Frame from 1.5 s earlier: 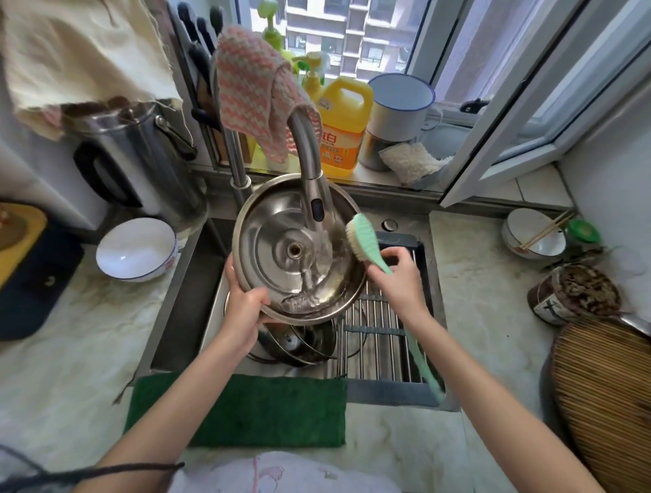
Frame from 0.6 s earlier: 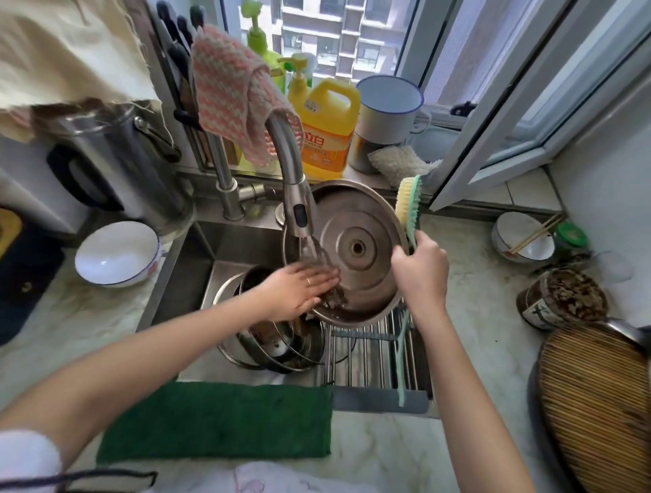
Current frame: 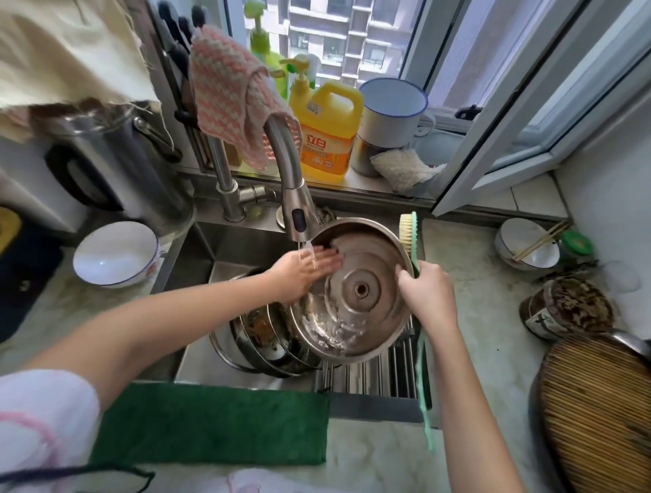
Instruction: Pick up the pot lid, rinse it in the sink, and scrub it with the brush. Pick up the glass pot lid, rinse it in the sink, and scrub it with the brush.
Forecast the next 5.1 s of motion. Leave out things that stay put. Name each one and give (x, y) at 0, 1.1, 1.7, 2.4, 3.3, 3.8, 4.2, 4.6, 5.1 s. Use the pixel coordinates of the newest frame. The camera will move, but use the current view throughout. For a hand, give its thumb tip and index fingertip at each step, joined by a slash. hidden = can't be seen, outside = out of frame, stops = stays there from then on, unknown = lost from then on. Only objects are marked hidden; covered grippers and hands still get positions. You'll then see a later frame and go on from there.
stainless steel pot lid: (353, 291) (321, 270) (351, 268) (368, 254) (382, 248) (375, 243) stops
glass pot lid with black knob: (300, 337) (300, 337) (300, 337) (300, 337) (300, 337) (300, 337) (300, 337) (304, 313) (268, 339)
green long-handled scrub brush: (415, 295) (353, 341) (400, 292) (418, 283) (419, 220) (411, 202) (428, 207) (417, 273) (339, 233)
left hand: (313, 279)/(339, 259) (271, 271)/(267, 234) (308, 282)/(312, 248) (329, 305)/(338, 291) (287, 322)/(284, 301) (280, 311)/(281, 291) (293, 321)/(257, 308) (273, 332)/(277, 326) (245, 336)/(253, 318)
right hand: (401, 265)/(406, 271) (354, 306)/(344, 310) (402, 276)/(410, 263) (418, 277)/(429, 257) (407, 214)/(395, 199) (398, 205)/(393, 185) (392, 211)/(407, 181) (411, 270)/(399, 256) (323, 228)/(315, 191)

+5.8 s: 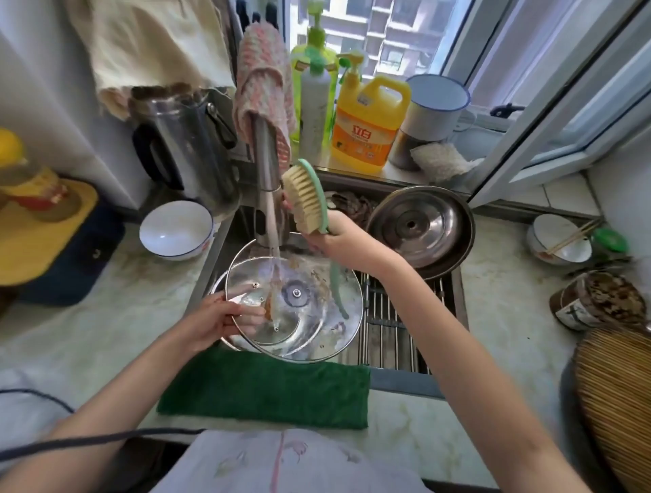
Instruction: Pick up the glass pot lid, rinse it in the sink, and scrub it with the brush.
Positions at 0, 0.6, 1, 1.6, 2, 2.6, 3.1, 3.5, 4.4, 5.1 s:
glass pot lid with black knob: (295, 297) (290, 308) (280, 321) (281, 318) (279, 320) (282, 300) (262, 282) (263, 278) (295, 299) (293, 294)
green long-handled scrub brush: (324, 229) (321, 304) (331, 298) (326, 298) (332, 294) (331, 296) (376, 300) (357, 312) (317, 282) (326, 281)
left hand: (246, 312)/(259, 292) (243, 334)/(247, 295) (232, 346)/(236, 311) (234, 347)/(237, 311) (233, 351)/(235, 312) (240, 336)/(242, 310) (228, 321)/(224, 293) (230, 314)/(224, 283) (251, 327)/(254, 293) (250, 323)/(252, 289)
right hand: (303, 233)/(289, 227) (300, 297)/(272, 266) (301, 293)/(285, 275) (293, 292)/(278, 276) (314, 285)/(296, 267) (299, 293)/(278, 281) (340, 297)/(320, 287) (323, 303)/(303, 289) (300, 277)/(279, 266) (309, 267)/(293, 242)

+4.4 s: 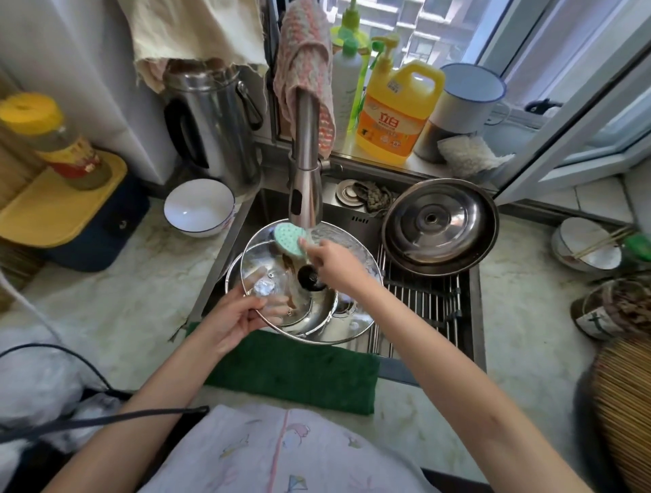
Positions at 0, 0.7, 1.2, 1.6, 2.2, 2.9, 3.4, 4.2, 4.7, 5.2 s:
glass pot lid with black knob: (311, 282) (310, 276) (305, 270) (290, 266) (272, 265) (291, 255) (320, 268) (346, 283) (349, 285) (339, 281)
green long-handled scrub brush: (334, 267) (343, 267) (369, 272) (337, 277) (372, 287) (371, 300) (370, 313) (399, 322) (402, 324) (393, 316)
left hand: (267, 305)/(272, 273) (267, 301)/(271, 269) (263, 299)/(267, 262) (249, 299)/(252, 267) (237, 297)/(233, 262) (252, 288)/(250, 259) (271, 276)/(246, 255) (326, 248)/(321, 222) (346, 271)/(346, 243) (366, 284)/(379, 255)
right hand: (318, 261)/(298, 249) (327, 252)/(313, 226) (352, 260)/(343, 236) (319, 268)/(305, 244) (356, 277)/(342, 256) (345, 260)/(351, 268) (366, 281)/(358, 270) (393, 288)/(383, 279) (393, 290)/(385, 280) (377, 286)/(372, 271)

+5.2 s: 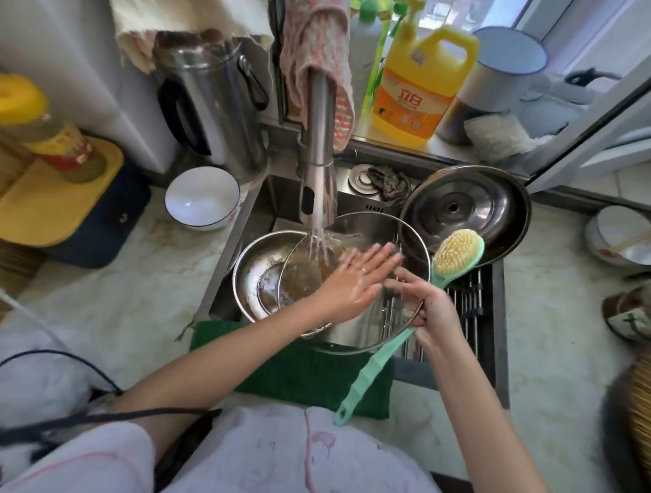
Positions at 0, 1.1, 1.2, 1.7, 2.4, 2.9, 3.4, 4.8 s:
glass pot lid with black knob: (354, 283) (341, 283) (347, 281) (324, 264) (345, 237) (359, 269) (354, 276) (370, 266)
green long-handled scrub brush: (413, 323) (403, 325) (408, 330) (374, 325) (389, 297) (404, 325) (410, 324) (445, 308)
left hand: (383, 285)/(398, 255) (359, 252)/(362, 221) (331, 254)/(330, 225) (276, 255)/(259, 228) (318, 239)/(303, 213) (416, 292)/(431, 261) (392, 279)/(411, 249) (351, 307)/(370, 286)
right hand: (396, 290)/(390, 272) (394, 292)/(384, 279) (400, 295)/(391, 280) (370, 289)/(376, 288) (395, 252)/(383, 250) (409, 283)/(404, 280) (405, 279)/(392, 275) (439, 255)/(417, 267)

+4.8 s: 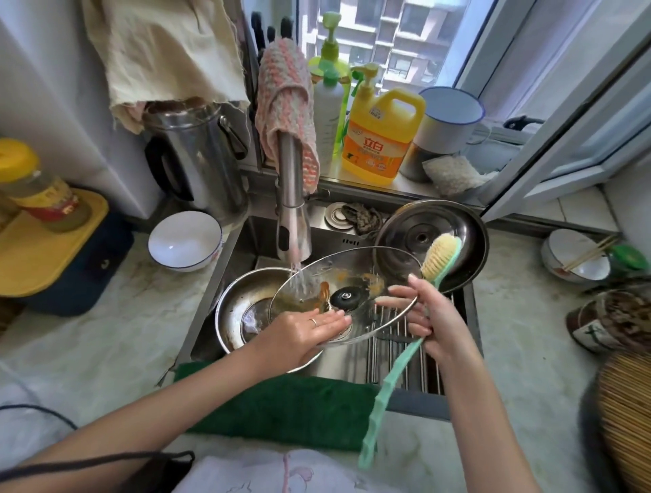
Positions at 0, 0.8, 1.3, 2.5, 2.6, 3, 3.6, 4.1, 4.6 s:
glass pot lid with black knob: (346, 296) (352, 318) (307, 323) (289, 322) (286, 320) (274, 310) (281, 300) (287, 296) (296, 291)
green long-handled scrub brush: (417, 330) (429, 297) (348, 274) (351, 274) (351, 284) (381, 309) (371, 319) (374, 317) (365, 342)
left hand: (330, 336)/(347, 314) (313, 295)/(324, 293) (273, 315)/(281, 305) (245, 314)/(264, 298) (243, 314)/(262, 298) (232, 305)/(251, 290) (242, 297)/(258, 281) (249, 290)/(262, 280) (259, 283)/(270, 278)
right hand: (407, 281)/(389, 294) (412, 276)/(416, 245) (324, 263)/(313, 255) (322, 268)/(311, 260) (314, 275)/(301, 266) (361, 301)/(349, 287) (351, 309)/(343, 292) (353, 307)/(342, 287) (330, 328)/(313, 307)

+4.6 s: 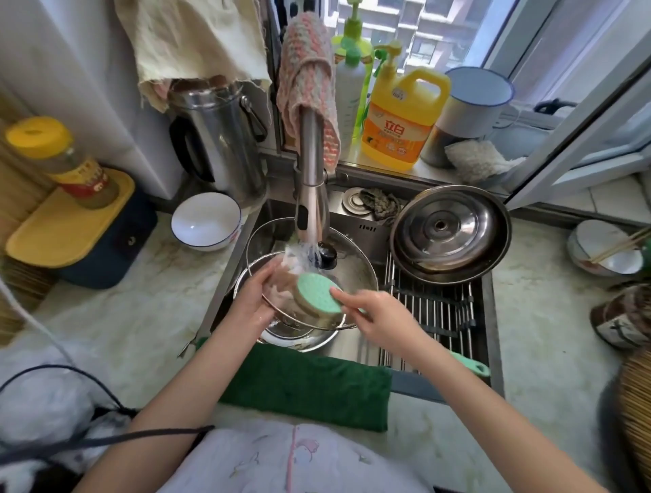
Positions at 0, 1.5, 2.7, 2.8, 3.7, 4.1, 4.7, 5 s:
glass pot lid with black knob: (312, 272) (333, 307) (333, 312) (337, 312) (339, 311) (333, 306) (305, 299) (298, 289)
green long-handled scrub brush: (379, 323) (364, 267) (374, 273) (374, 272) (377, 269) (379, 272) (372, 268) (379, 281)
left hand: (276, 263)/(287, 258) (300, 294)/(314, 282) (306, 305)/(315, 290) (307, 302)/(318, 288) (318, 303)/(322, 289) (299, 307)/(310, 287) (272, 291)/(283, 279) (264, 289)/(277, 270)
right hand: (345, 308)/(329, 288) (340, 256)/(326, 244) (350, 263)/(338, 252) (355, 262)/(345, 253) (355, 257)/(346, 247) (358, 263)/(350, 253) (350, 257)/(342, 247) (361, 271)/(354, 259)

